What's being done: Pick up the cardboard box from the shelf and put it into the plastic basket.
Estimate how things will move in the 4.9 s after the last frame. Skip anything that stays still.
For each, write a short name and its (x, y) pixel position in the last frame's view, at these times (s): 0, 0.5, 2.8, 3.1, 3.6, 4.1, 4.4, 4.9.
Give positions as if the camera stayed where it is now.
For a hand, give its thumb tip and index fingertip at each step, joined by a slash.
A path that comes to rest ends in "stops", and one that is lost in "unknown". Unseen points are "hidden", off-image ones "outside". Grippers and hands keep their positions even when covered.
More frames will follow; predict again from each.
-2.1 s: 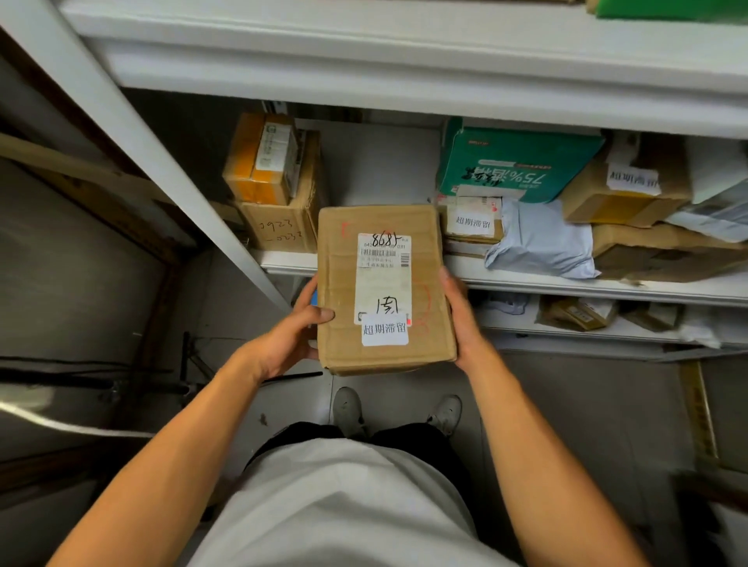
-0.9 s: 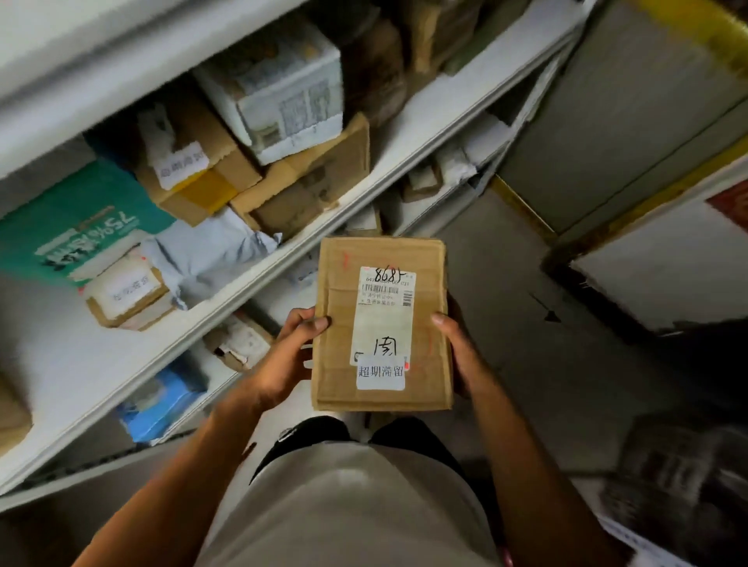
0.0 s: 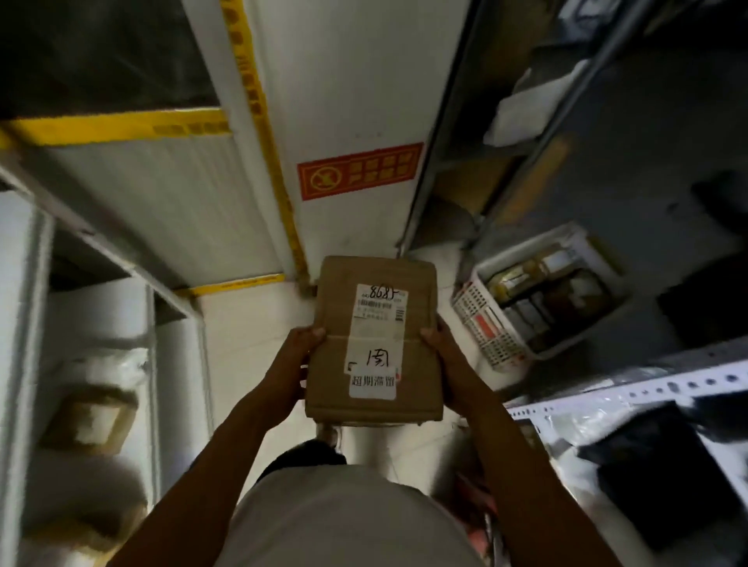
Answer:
large brown cardboard box with handwritten label: (376, 339) (455, 270) (557, 313) (556, 315) (556, 315) hidden hidden hidden
left hand: (322, 329)/(328, 334) (429, 214)/(430, 232) (562, 289)/(564, 291) (590, 265)/(593, 274) (610, 275)/(614, 288) (569, 359)/(567, 391) (489, 509)/outside outside
right hand: (412, 329)/(417, 313) (502, 253)/(500, 257) (557, 297)/(567, 307) (596, 280)/(595, 285) (600, 291)/(606, 303) (530, 375)/(541, 399) (420, 522)/outside outside

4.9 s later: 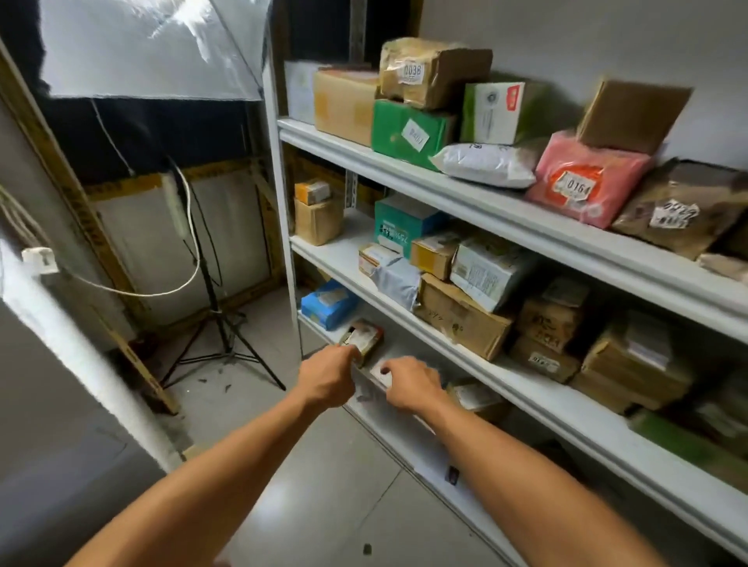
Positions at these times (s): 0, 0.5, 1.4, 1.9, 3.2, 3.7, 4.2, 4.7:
teal printed box: (406, 223) (406, 223) (399, 225) (392, 227) (355, 246) (337, 265) (336, 280) (348, 313)
left hand: (345, 375)/(359, 354) (325, 286)/(339, 281) (364, 223)/(372, 206) (363, 207)/(370, 206) (333, 201)/(336, 226) (316, 235)/(323, 245) (310, 237)/(324, 259) (330, 267)/(342, 289)
right hand: (387, 387)/(382, 367) (358, 306)/(356, 294) (389, 232)/(406, 217) (376, 233)/(400, 221) (372, 215)/(371, 234) (336, 245)/(344, 253) (332, 262)/(351, 287) (354, 297)/(363, 324)

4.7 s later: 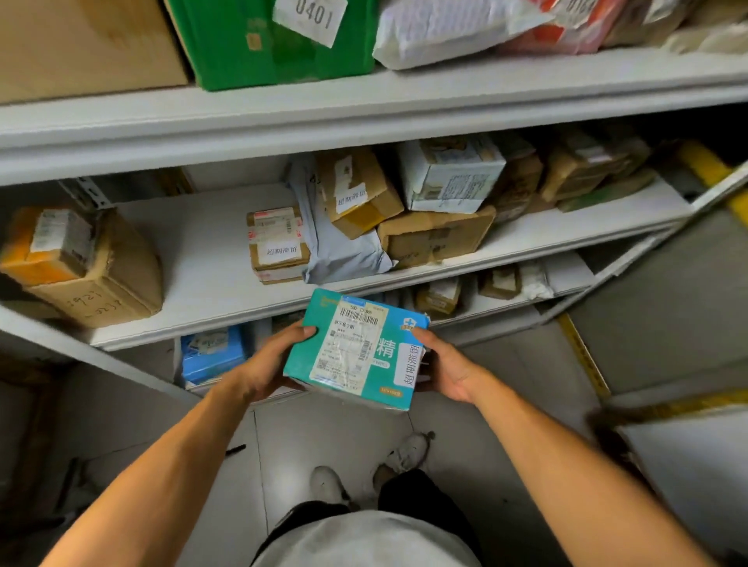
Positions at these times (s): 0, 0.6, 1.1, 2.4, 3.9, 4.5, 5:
teal printed box: (356, 348) (519, 353) (672, 415) outside outside outside outside
left hand: (321, 337)/(327, 335) (510, 316)/(492, 333) (687, 372)/(665, 387) outside outside outside outside
right hand: (406, 339)/(392, 343) (572, 368)/(547, 371) (738, 474)/(708, 466) outside outside outside outside

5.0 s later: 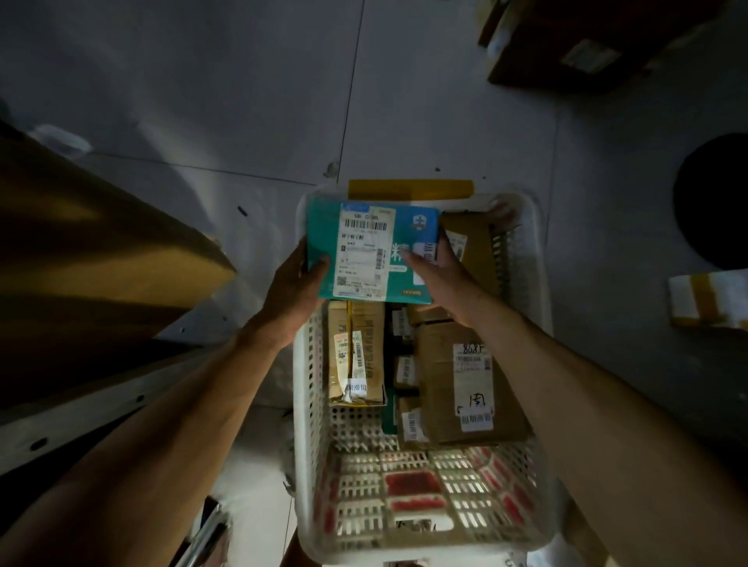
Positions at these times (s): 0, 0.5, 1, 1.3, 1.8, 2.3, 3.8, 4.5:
teal printed box: (372, 251) (365, 233) (365, 245) stops
left hand: (328, 261)/(331, 245) (332, 281)/(322, 252) (331, 307)/(326, 260) (334, 311)/(329, 269) outside/(310, 504) unknown
right hand: (404, 255)/(414, 227) (403, 270)/(415, 225) (399, 275)/(416, 247) (396, 289)/(402, 275) (441, 497)/(420, 456) unknown

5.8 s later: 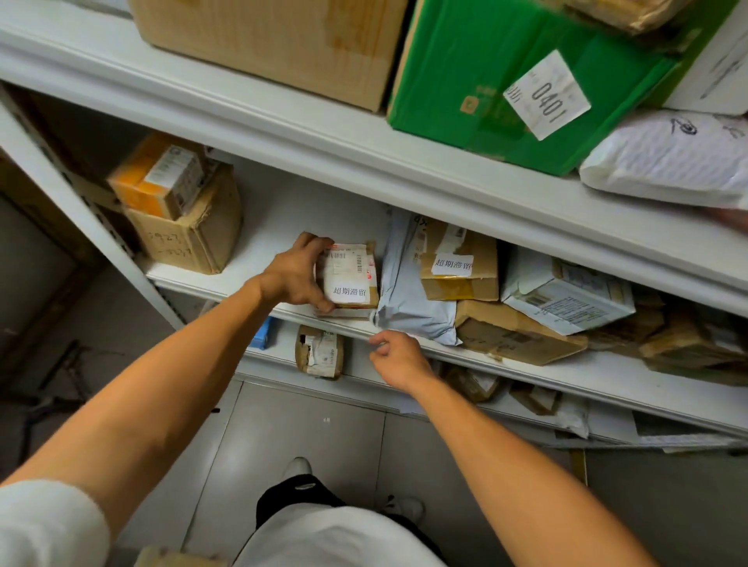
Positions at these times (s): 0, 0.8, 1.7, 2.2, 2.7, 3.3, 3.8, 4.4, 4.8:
small cardboard box with white and red label: (348, 278) (389, 418) outside outside outside outside outside outside outside
left hand: (333, 308)/(330, 241) (371, 449)/(384, 360) outside outside outside outside outside outside outside
right hand: (373, 354)/(367, 343) (398, 414)/(391, 415) outside outside outside outside outside outside outside

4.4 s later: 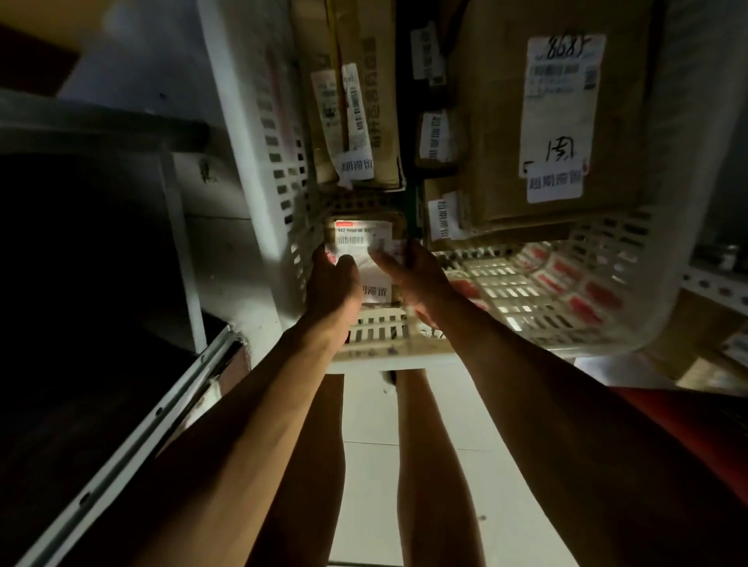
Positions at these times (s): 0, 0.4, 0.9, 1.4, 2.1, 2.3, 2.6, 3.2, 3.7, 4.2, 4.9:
small cardboard box with white and red label: (365, 257) (357, 225) (360, 230) (360, 230) hidden hidden hidden hidden hidden hidden hidden
left hand: (341, 257)/(334, 241) (359, 261)/(346, 250) (357, 262)/(357, 244) outside/(217, 482) outside outside outside outside outside outside outside
right hand: (368, 252)/(375, 246) (374, 248)/(379, 219) (389, 256)/(388, 225) (486, 441)/(456, 350) unknown

